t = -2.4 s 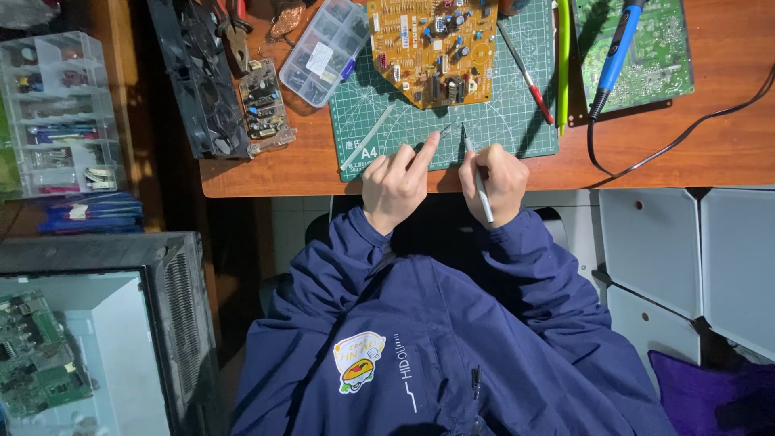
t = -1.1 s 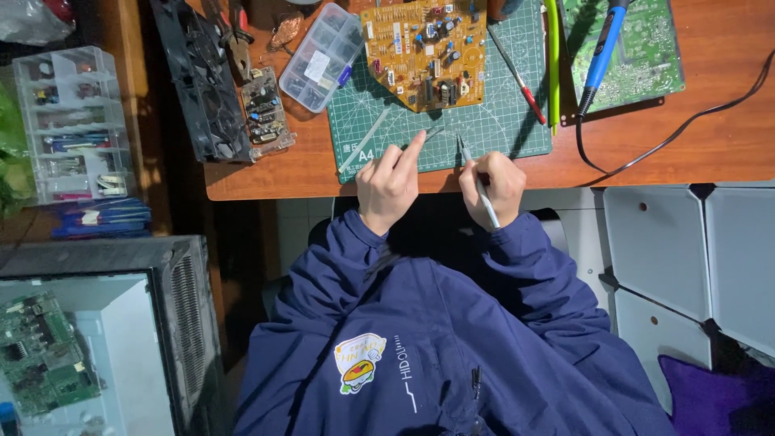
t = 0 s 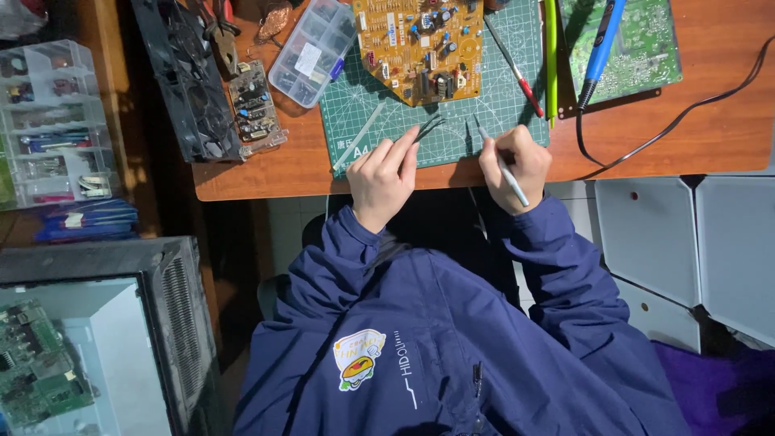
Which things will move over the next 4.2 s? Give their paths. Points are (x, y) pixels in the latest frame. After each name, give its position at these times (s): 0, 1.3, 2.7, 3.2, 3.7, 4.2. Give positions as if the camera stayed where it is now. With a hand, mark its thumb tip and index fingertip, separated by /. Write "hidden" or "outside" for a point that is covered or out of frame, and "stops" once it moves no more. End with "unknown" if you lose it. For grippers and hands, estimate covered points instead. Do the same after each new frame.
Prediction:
black tweezers: (418, 134) (418, 131) (436, 131) stops
left hand: (415, 145)/(420, 128) (415, 140)/(417, 124) (434, 135)/(446, 119) stops

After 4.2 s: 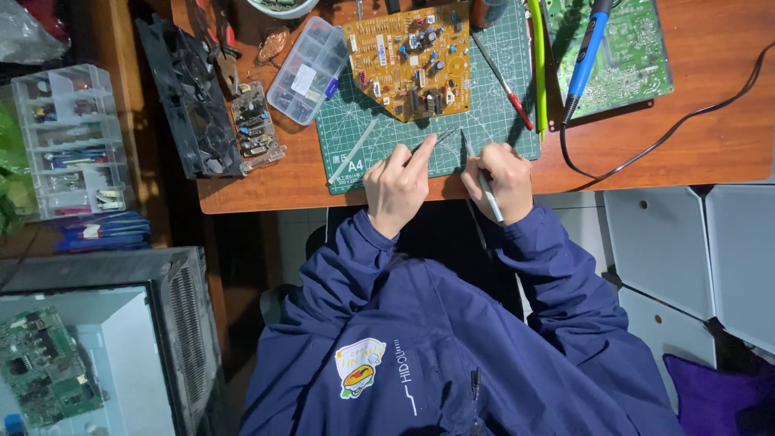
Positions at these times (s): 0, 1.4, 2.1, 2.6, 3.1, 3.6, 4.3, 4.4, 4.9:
black tweezers: (425, 148) (401, 142) (410, 139) (414, 139) (415, 139) (415, 139) (408, 140) (406, 138) (397, 143)
silver craft knife: (482, 179) (488, 186) (478, 170) (472, 168) (471, 168) (471, 168) (478, 171) (479, 170) (476, 178)
left hand: (420, 152)/(434, 137) (401, 151)/(405, 135) (409, 149)/(416, 132) (408, 149)/(417, 133) (408, 151)/(418, 134) (407, 153)/(419, 134) (401, 153)/(414, 134) (400, 151)/(412, 132) (392, 152)/(398, 135)
right hand: (474, 158)/(485, 177) (478, 161)/(487, 180) (465, 145)/(475, 163) (460, 144)/(470, 162) (457, 145)/(467, 163) (459, 148)/(469, 165) (466, 149)/(475, 165) (468, 147)/(477, 164) (465, 154)/(471, 164)

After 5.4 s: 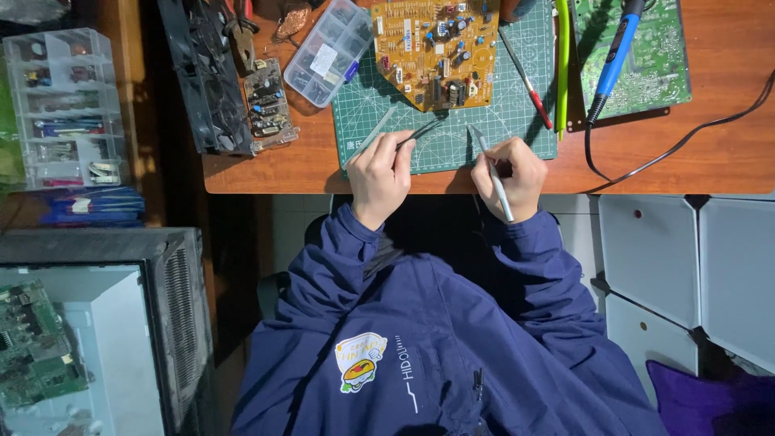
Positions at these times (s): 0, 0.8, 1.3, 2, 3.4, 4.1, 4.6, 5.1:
black tweezers: (414, 136) (421, 140) (407, 132) (403, 141) (415, 113) stops
silver craft knife: (493, 176) (493, 188) (527, 170) (500, 160) (479, 150) (477, 153) (475, 151) (495, 142)
left hand: (411, 140)/(417, 133) (418, 144)/(419, 142) (406, 134)/(409, 130) (398, 146)/(401, 144) (405, 118)/(420, 128) (404, 118)/(420, 124) stops
right hand: (486, 150)/(488, 157) (487, 167)/(493, 179) (514, 144)/(514, 139) (489, 143)/(500, 141) (464, 133)/(468, 135) (460, 133)/(463, 134) (461, 131)/(459, 134) (477, 126)/(482, 124)

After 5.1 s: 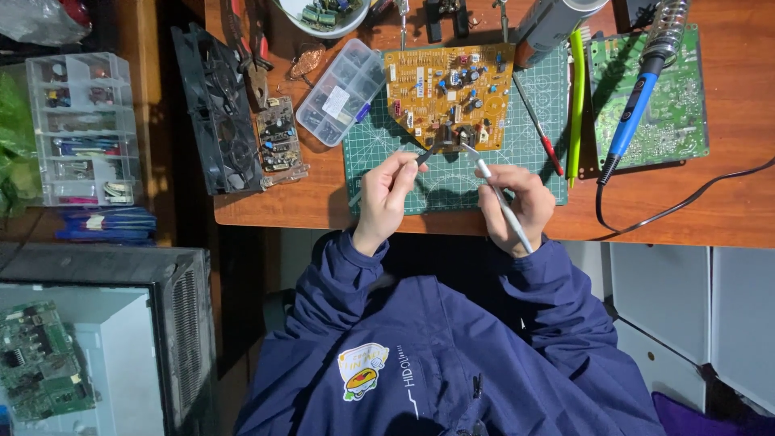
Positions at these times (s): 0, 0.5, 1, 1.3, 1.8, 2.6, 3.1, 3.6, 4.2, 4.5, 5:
black tweezers: (421, 159) (424, 162) (424, 159) (424, 160) (424, 159) (424, 160) (423, 160) (423, 159) (422, 159) (417, 158) (403, 151)
silver craft knife: (500, 200) (498, 201) (494, 199) (492, 199) (492, 198) (492, 200) (491, 200) (490, 200) (493, 201) (524, 193) (527, 180)
left hand: (412, 164)/(429, 170) (416, 165)/(430, 174) (415, 164)/(430, 172) (416, 165)/(431, 172) (415, 164)/(430, 173) (414, 163)/(429, 174) (415, 163)/(430, 174) (415, 163)/(430, 174) (412, 164)/(427, 175) (408, 163)/(425, 175) (394, 160)/(411, 168)
right hand: (483, 182)/(488, 182) (476, 181)/(482, 180) (476, 181)/(479, 182) (473, 181)/(475, 182) (472, 181)/(475, 182) (474, 182)/(476, 182) (473, 183)/(474, 183) (473, 183)/(473, 185) (479, 181)/(478, 182) (510, 173)/(516, 174) (531, 184)/(515, 163)

